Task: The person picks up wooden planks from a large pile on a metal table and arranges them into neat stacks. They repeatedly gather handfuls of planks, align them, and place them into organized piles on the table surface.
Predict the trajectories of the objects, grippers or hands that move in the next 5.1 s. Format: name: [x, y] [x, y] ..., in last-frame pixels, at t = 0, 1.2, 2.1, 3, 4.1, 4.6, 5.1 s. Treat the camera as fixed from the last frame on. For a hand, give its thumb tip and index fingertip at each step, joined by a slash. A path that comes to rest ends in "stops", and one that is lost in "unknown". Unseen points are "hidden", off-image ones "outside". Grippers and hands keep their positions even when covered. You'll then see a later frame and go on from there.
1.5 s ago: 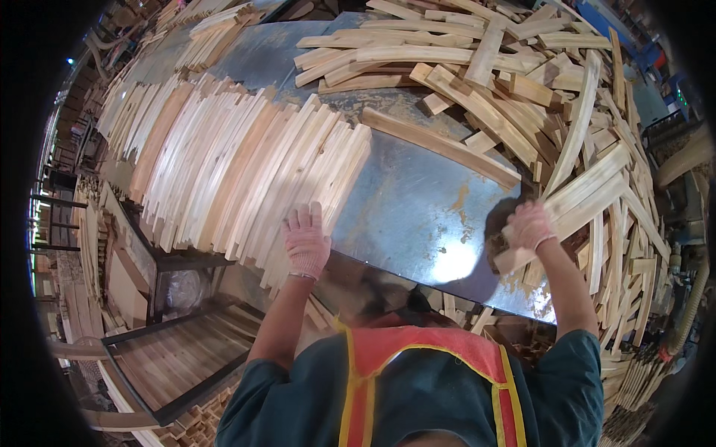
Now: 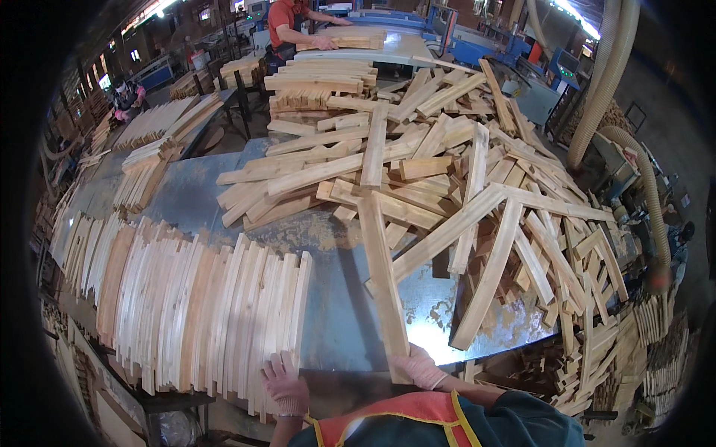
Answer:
tan wooden plank: [383, 279] [341, 307] [300, 328] hidden hidden hidden hidden
pale wooden plank: [436, 237] [436, 237] [380, 277] [353, 303] [322, 340] [322, 340] hidden
pale wooden plank: [489, 272] [430, 310] [308, 330] [308, 330] hidden hidden hidden
pale wooden plank: [472, 196] [472, 196] [472, 196] [383, 335] [403, 315] [361, 332] [320, 336]
pale wooden plank: [556, 206] [556, 206] [556, 206] [556, 206] [496, 233] [411, 328] [346, 344]
left hand: [290, 372]/[282, 353] [320, 388]/[314, 371] [373, 351]/[346, 325] [359, 357]/[339, 332] [411, 349]/[380, 323] [367, 364]/[342, 342] [352, 385]/[333, 361]
right hand: [390, 357]/[394, 349] [433, 313]/[435, 304] [398, 290]/[399, 271] [371, 337]/[382, 308] [464, 267]/[476, 238] [401, 327]/[401, 313] [455, 280]/[470, 255]

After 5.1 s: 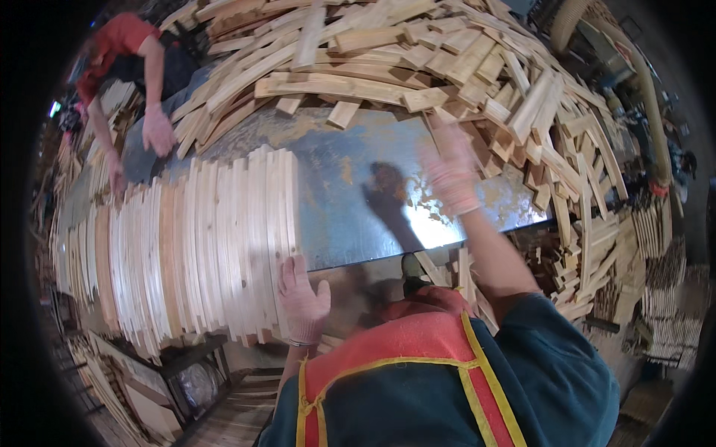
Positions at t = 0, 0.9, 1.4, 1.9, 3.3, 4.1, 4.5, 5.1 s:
pale wooden plank: [291, 232] [314, 225] hidden hidden hidden hidden hidden hidden
pale wooden plank: hidden [485, 130] [335, 213] [298, 218] [301, 219] hidden hidden hidden
tan wooden plank: hidden [542, 115] [539, 121] [433, 165] [324, 215] [331, 219] [331, 219] hidden
pale wooden plank: hidden [542, 150] [542, 150] [542, 150] [542, 150] [542, 150] [542, 150] [413, 194]
long pale wooden plank: hidden hidden [574, 122] [574, 122] [574, 122] [558, 116] [433, 97] [282, 201]
left hand: [322, 284]/[297, 258] [455, 231]/[428, 187] [340, 264]/[321, 242] [321, 239]/[300, 213] [331, 267]/[315, 239] [432, 254]/[427, 221] [460, 206]/[449, 179] [310, 281]/[307, 256]
right hand: [420, 146]/[436, 117] [486, 150]/[496, 124] [537, 147]/[535, 148] [516, 178]/[521, 171] [512, 157]/[541, 150] [542, 178]/[519, 171] [431, 127]/[418, 120] [401, 208]/[402, 196]

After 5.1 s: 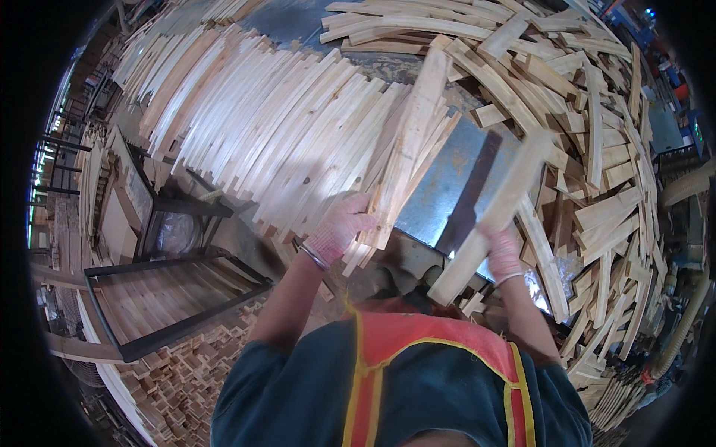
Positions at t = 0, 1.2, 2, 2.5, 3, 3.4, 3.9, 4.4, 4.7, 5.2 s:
pale wooden plank: [494, 218] [417, 189] hidden hidden hidden hidden hidden hidden hidden hidden
long pale wooden plank: [412, 140] [404, 183] hidden hidden hidden hidden hidden hidden hidden hidden
long pale wooden plank: [594, 123] [577, 147] hidden hidden hidden hidden hidden hidden hidden hidden
bundle of aligned wooden planks: hidden hidden [430, 199] [436, 195] [518, 63] [400, 186] [394, 190] [392, 186] [389, 184] [404, 188]
tan wooden plank: hidden hidden hidden hidden hidden hidden hidden [446, 188] [446, 181] [479, 196]
left hand: [375, 222]/[384, 200] [416, 244]/[401, 219] [376, 271]/[378, 270] [426, 196]/[388, 180] [450, 109]/[402, 57] [343, 181]/[355, 161] [373, 265]/[374, 274] [364, 268]/[372, 269] [366, 269]/[380, 270] [351, 267]/[356, 268]
right hand: [483, 221]/[487, 213] [552, 204]/[559, 181] [462, 192]/[476, 181] [451, 183]/[462, 183] [531, 109]/[542, 89] [431, 214]/[448, 192] [409, 223]/[417, 198] [433, 220]/[443, 203] [426, 182]/[410, 193] [465, 234]/[485, 217]

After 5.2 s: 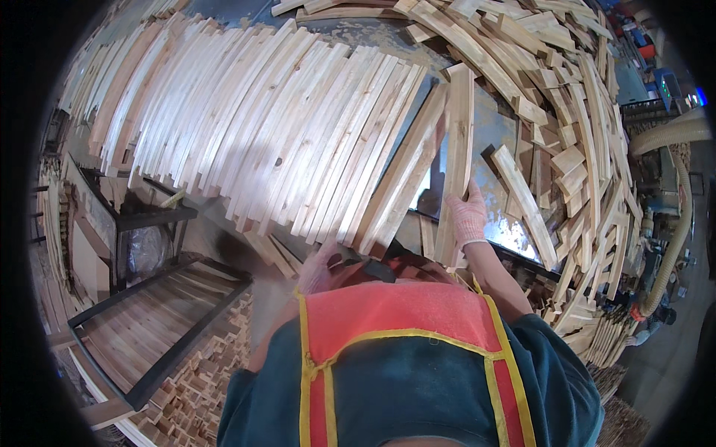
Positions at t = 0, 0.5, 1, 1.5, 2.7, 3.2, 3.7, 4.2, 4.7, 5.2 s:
bundle of aligned wooden planks: [380, 156] [370, 159] [386, 148] [345, 157] [380, 145] [386, 160] [219, 337] outside outside outside
tan wooden plank: [459, 156] [438, 162] [444, 163] [507, 66] hidden hidden hidden hidden hidden hidden
left hand: [339, 248]/[343, 247] [321, 236]/[343, 238] [380, 239]/[354, 189] [315, 251]/[289, 223] [338, 209]/[314, 203] [380, 193]/[332, 174] [293, 419]/[224, 423] outside outside outside
right hand: [449, 196]/[466, 177] [417, 188]/[440, 168] [428, 196]/[441, 174] [500, 112]/[497, 101] [445, 139]/[444, 139] [450, 140]/[447, 143] [313, 239]/[311, 219] outside/[210, 442] outside outside

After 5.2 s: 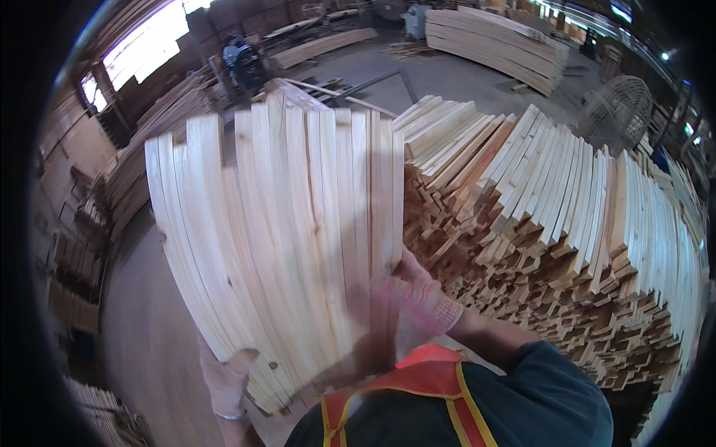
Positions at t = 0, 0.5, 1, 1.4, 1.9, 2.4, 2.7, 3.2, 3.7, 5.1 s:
bundle of aligned wooden planks: [291, 246] [396, 110] [439, 138] [447, 129] hidden hidden hidden hidden hidden hidden
left hand: [254, 350]/[217, 314] [341, 103]/[346, 98] [420, 130]/[423, 136] [431, 172]/[447, 136] [488, 400]/[517, 410] [571, 428]/[581, 433] outside outside outside unknown
right hand: [375, 281]/[378, 245] [436, 100]/[462, 102] [471, 186]/[501, 160] unknown

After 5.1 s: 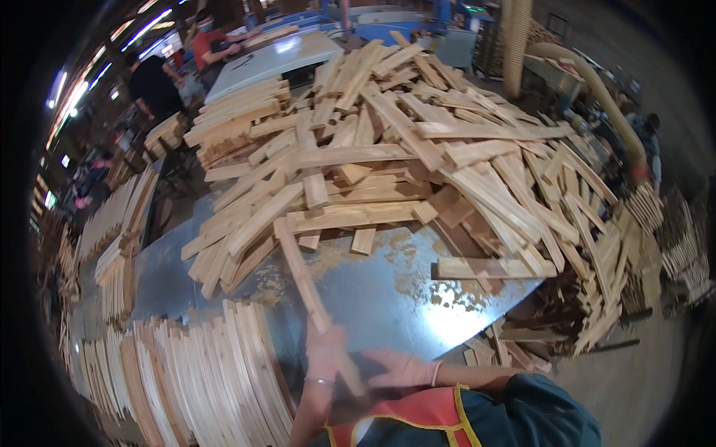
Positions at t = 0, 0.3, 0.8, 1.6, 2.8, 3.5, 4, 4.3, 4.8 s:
pale wooden plank: [317, 307] [276, 373] [285, 365] hidden hidden hidden hidden hidden hidden
pale wooden plank: [492, 268] [498, 273] [375, 289] [280, 376] hidden hidden hidden hidden hidden
pale wooden plank: [401, 125] [401, 125] [401, 125] [311, 294] [292, 368] [292, 368] hidden hidden hidden
pale wooden plank: hidden hidden hidden hidden [324, 205] [334, 342] [280, 363] stops
tan wooden plank: hidden hidden hidden hidden [378, 147] [352, 335] [297, 369] [297, 358] [297, 358]
pale wooden plank: hidden hidden hidden hidden hidden hidden [479, 202] [466, 178] [445, 258]
left hand: [341, 331]/[326, 316] [295, 397]/[275, 379] [408, 323]/[380, 300] [352, 347]/[322, 332] [346, 278]/[313, 264] [388, 403]/[376, 386] [351, 418]/[317, 400] [394, 373]/[375, 347] [424, 300]/[421, 292]
right hand: [377, 375]/[367, 342] [468, 286]/[468, 262] [352, 265]/[362, 233] [362, 377]/[353, 348] [436, 157]/[431, 135] [355, 374]/[365, 365] [336, 336]/[321, 301] [495, 229]/[497, 201] [508, 164]/[504, 169]

